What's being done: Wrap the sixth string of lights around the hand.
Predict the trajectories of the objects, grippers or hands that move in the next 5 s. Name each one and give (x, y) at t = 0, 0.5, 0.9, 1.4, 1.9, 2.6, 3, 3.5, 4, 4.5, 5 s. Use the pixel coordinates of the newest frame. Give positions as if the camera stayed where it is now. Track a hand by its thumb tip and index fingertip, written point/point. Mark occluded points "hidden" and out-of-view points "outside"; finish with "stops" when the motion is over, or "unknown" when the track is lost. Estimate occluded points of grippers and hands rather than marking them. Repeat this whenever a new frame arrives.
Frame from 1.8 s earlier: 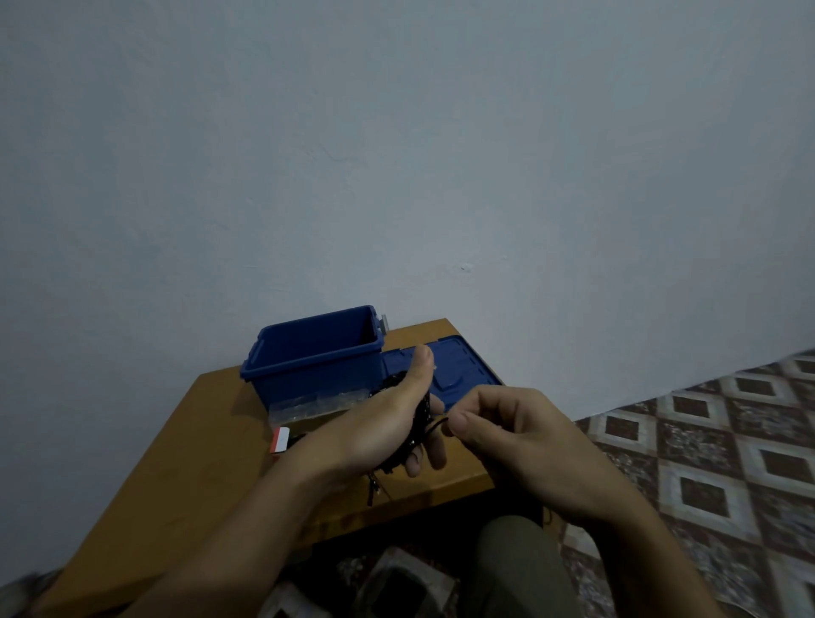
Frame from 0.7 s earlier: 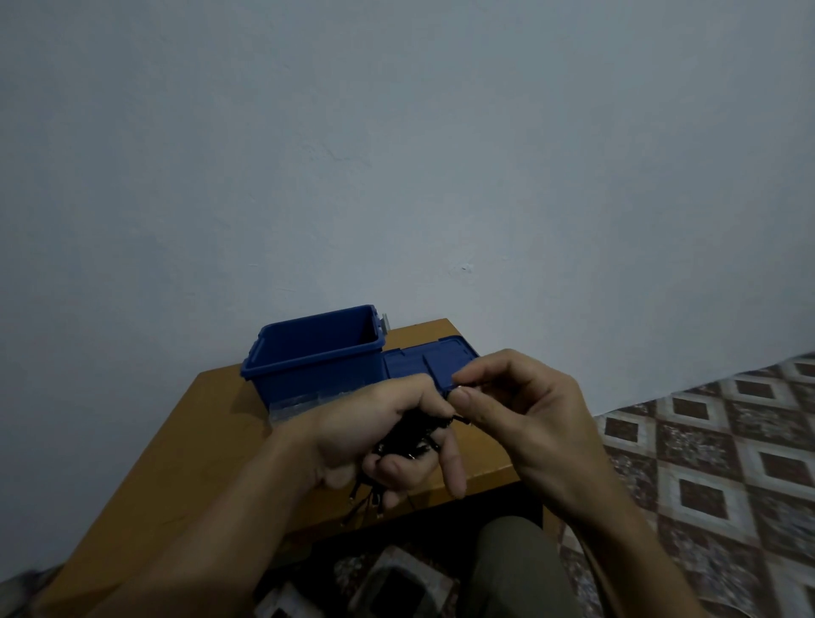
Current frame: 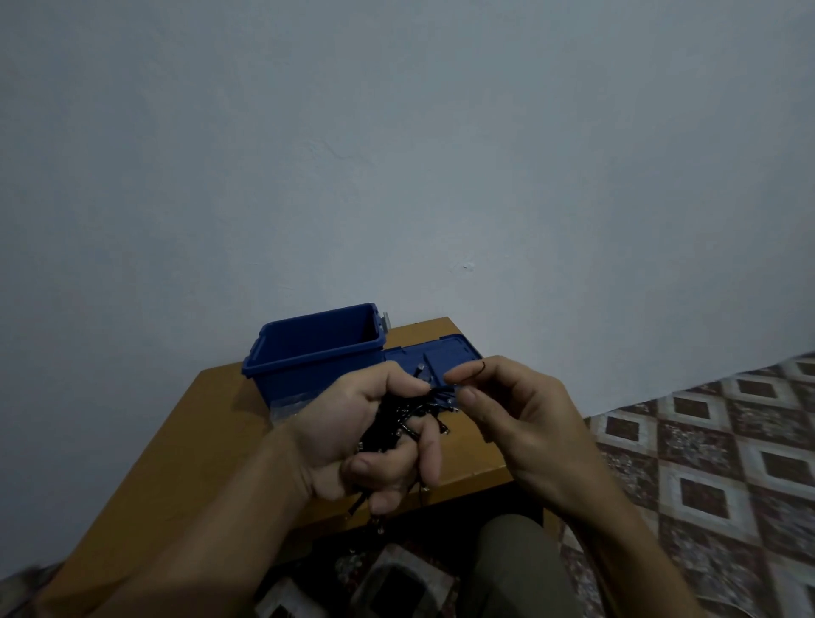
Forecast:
black string of lights: (397, 423) (372, 430) (334, 457) (262, 484) (225, 507) (215, 500) (222, 476) (233, 462) (231, 456) (241, 454) (249, 439)
left hand: (436, 395)/(437, 482) (398, 399)/(410, 476) (356, 423)/(379, 493) (275, 446)/(306, 519) (243, 469)/(271, 546) (234, 471)/(262, 557) (253, 438)/(283, 516) (272, 425)/(301, 466) (258, 417)/(284, 499) (264, 419)/(279, 499) (267, 398)/(259, 460)
right hand: (461, 392)/(448, 384) (424, 414)/(414, 409) (383, 441)/(369, 439) (339, 476)/(294, 464) (272, 510)/(246, 480) (258, 473)/(230, 448) (271, 458)/(238, 450) (291, 444)/(242, 438) (267, 457)/(240, 434) (283, 459)/(255, 439) (276, 446)/(267, 428)

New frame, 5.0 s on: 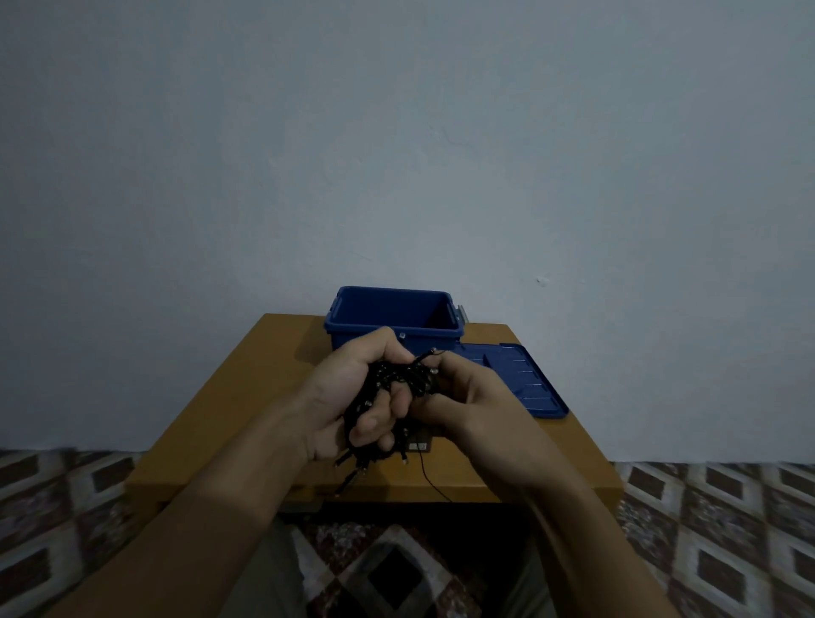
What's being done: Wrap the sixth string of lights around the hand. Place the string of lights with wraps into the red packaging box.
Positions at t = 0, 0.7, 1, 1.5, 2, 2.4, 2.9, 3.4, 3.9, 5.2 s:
black string of lights: (388, 392) (400, 394) (412, 394) (428, 396) (434, 384) (420, 398) (413, 383) (401, 366) (392, 357) (399, 396)
left hand: (416, 359)/(401, 414) (424, 347)/(408, 398) (430, 337)/(416, 380) (427, 378)/(435, 375) (421, 362)/(431, 360) (407, 369)/(405, 383) (403, 361)/(395, 381) (395, 348)/(393, 359) (385, 338)/(385, 338) (391, 390)/(385, 385)
right hand: (408, 406)/(399, 387) (410, 358)/(400, 389) (421, 350)/(414, 373) (445, 355)/(438, 370) (436, 366)/(438, 378) (421, 386)/(424, 397) (416, 377)/(423, 386) (416, 364)/(408, 353) (404, 345)/(403, 342) (411, 398)/(409, 398)

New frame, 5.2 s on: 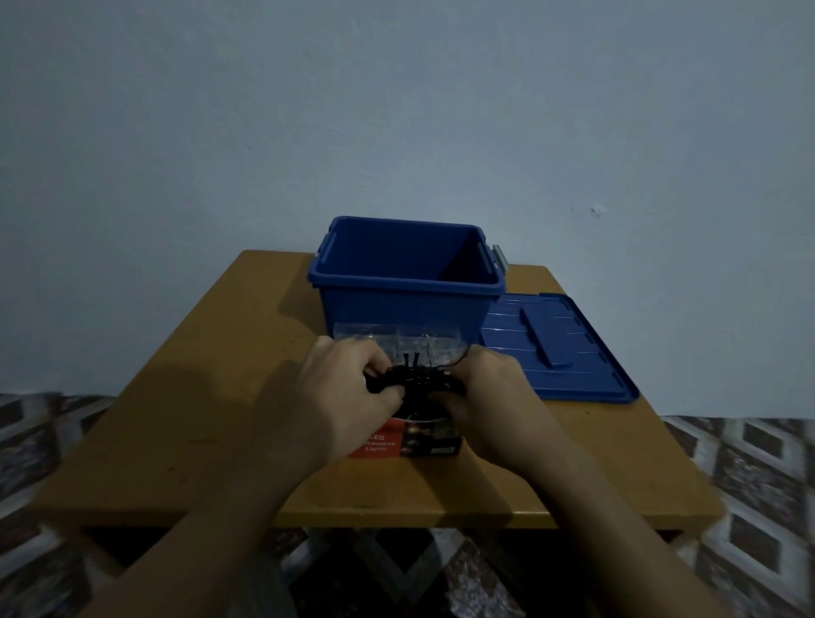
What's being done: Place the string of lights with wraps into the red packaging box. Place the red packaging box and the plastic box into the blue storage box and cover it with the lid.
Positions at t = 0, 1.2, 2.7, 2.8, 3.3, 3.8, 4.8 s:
red LED lights box: (407, 435) (407, 435) (411, 423) (411, 423) (421, 456) (423, 450) (418, 442)
left hand: (404, 380)/(395, 372) (417, 415)/(401, 396) (355, 353)/(361, 366) (362, 352)/(366, 374) (365, 379)/(367, 420) (345, 382)/(374, 378) (371, 418)/(380, 401)
right hand: (432, 387)/(428, 385) (439, 393)/(429, 404) (480, 366)/(466, 370) (475, 367)/(468, 379) (470, 380)/(469, 410) (492, 396)/(480, 399) (469, 423)/(470, 418)

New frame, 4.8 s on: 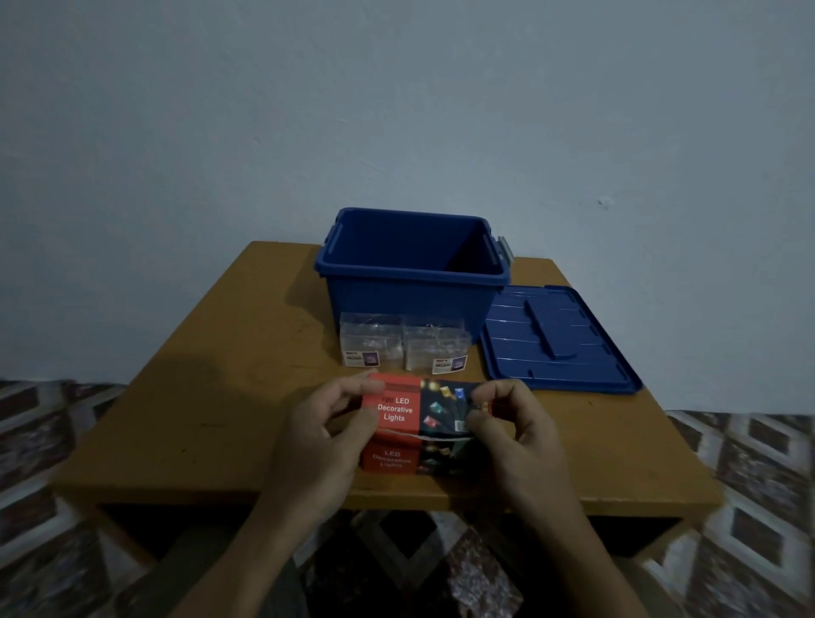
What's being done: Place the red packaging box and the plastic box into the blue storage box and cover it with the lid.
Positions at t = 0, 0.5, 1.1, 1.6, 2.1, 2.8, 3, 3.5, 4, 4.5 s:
red LED lights box: (422, 427) (422, 425) (421, 414) (419, 200) (396, 247) (394, 255) stops
small clear plastic box: (437, 354) (437, 354) (437, 354) (437, 354) (437, 354) (437, 354) (437, 354) (439, 354) (412, 372) (363, 365)
left hand: (376, 403)/(385, 387) (362, 382)/(362, 363) (364, 370)/(374, 375) (372, 158)/(367, 169) (384, 206)/(380, 213) (361, 282)/(368, 283) (393, 329)/(392, 357) (414, 333)/(409, 361) (384, 355)/(380, 397) (331, 337)/(325, 323)
right hand: (472, 409)/(473, 404) (483, 391)/(484, 382) (486, 388)/(477, 397) (475, 172)/(463, 189) (433, 234)/(434, 231) (497, 287)/(487, 286) (482, 340)/(474, 337) (468, 335)/(467, 351) (441, 355)/(442, 370) (391, 343)/(390, 339)

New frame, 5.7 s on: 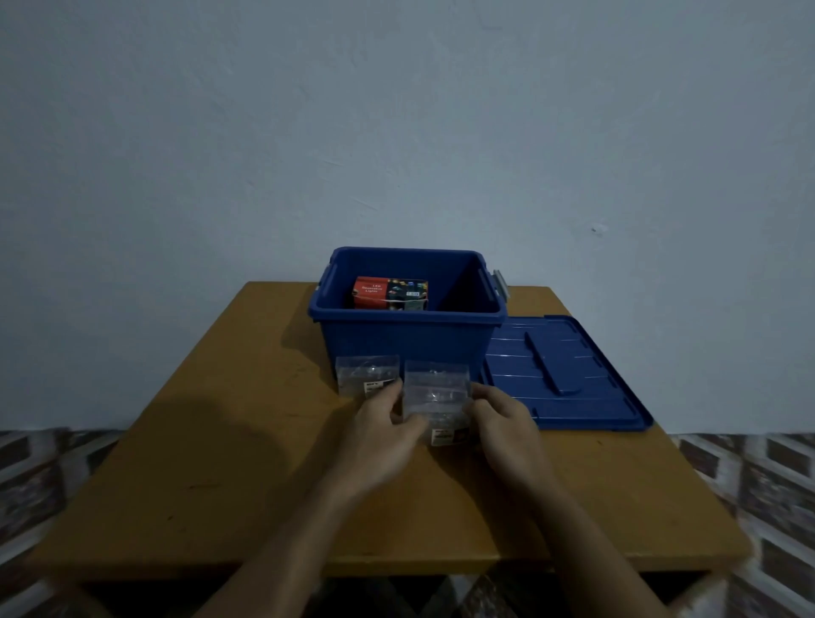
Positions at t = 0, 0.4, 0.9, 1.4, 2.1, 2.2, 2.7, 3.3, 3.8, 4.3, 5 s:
small clear plastic box: (437, 424) (395, 454) (363, 434) (365, 431) (368, 431) (367, 430) (372, 404) (393, 403) (397, 407) (395, 401) (385, 240)
small clear plastic box: (436, 400) (397, 427) (364, 404) (362, 404) (365, 406) (364, 406) (367, 386) (393, 440) (396, 443) (394, 438) (388, 271)
small clear plastic box: (436, 376) (399, 401) (369, 381) (366, 384) (369, 388) (368, 387) (372, 373) (399, 454) (399, 456) (398, 454) (390, 293)
small clear plastic box: (368, 375) (368, 375) (368, 375) (365, 365) (368, 369) (367, 369) (369, 366) (398, 477) (397, 479) (396, 477) (388, 305)
left hand: (426, 409)/(428, 377) (382, 439)/(386, 398) (355, 430)/(320, 375) (356, 428)/(328, 362) (358, 436)/(335, 368) (357, 433)/(342, 371) (358, 403)/(364, 426) (377, 398)/(378, 429) (374, 391)/(388, 424) (372, 390)/(381, 424) (367, 235)/(370, 268)
right hand: (470, 398)/(454, 383) (431, 423)/(422, 405) (392, 415)/(402, 385) (360, 442)/(397, 364) (378, 435)/(382, 380) (377, 434)/(383, 381) (385, 398)/(377, 405) (404, 378)/(423, 423) (410, 386)/(414, 428) (409, 383)/(410, 421) (398, 242)/(402, 279)

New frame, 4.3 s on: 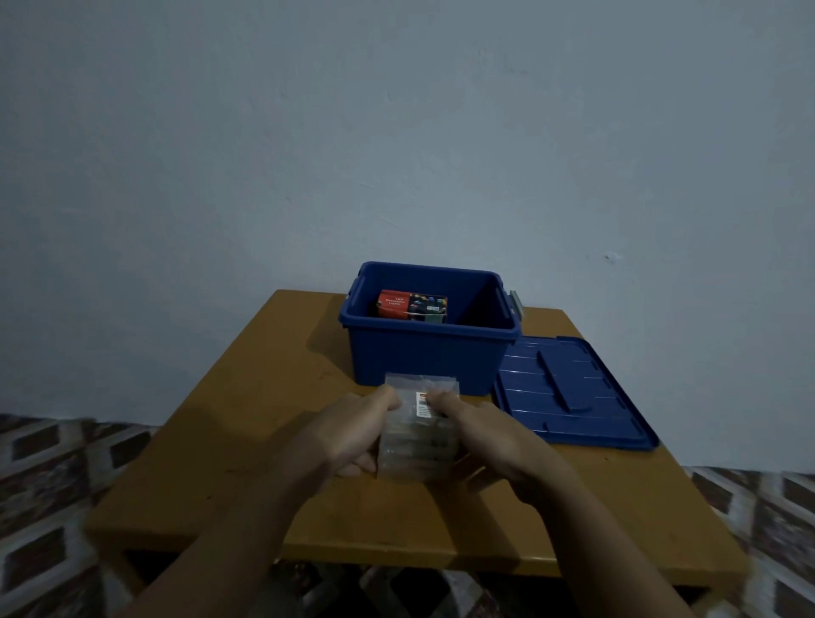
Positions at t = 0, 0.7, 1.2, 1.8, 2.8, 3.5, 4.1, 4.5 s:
blue storage box: (429, 326) (429, 326) (429, 326) (429, 326) (429, 328) (427, 390) (429, 424) (427, 426)
small clear plastic box: (420, 400) (417, 256) (407, 308) (402, 307) (395, 427) stops
small clear plastic box: (419, 432) (417, 288) hidden hidden hidden hidden hidden hidden
small clear plastic box: (418, 452) (414, 304) hidden hidden hidden hidden hidden hidden
small clear plastic box: (416, 471) (413, 314) hidden hidden hidden hidden hidden hidden
left hand: (398, 391)/(404, 423) (397, 252)/(397, 282) (396, 308)/(385, 308) (393, 291)/(379, 293) (388, 295)/(380, 300) (374, 344)/(361, 330) (365, 376)/(356, 355) (367, 378)/(357, 361)
right hand: (432, 386)/(429, 422) (426, 260)/(427, 293) (418, 303)/(419, 317) (426, 291)/(434, 307) (484, 315)/(490, 304) (508, 378)/(512, 335) (518, 415)/(516, 361) (518, 415)/(515, 362)

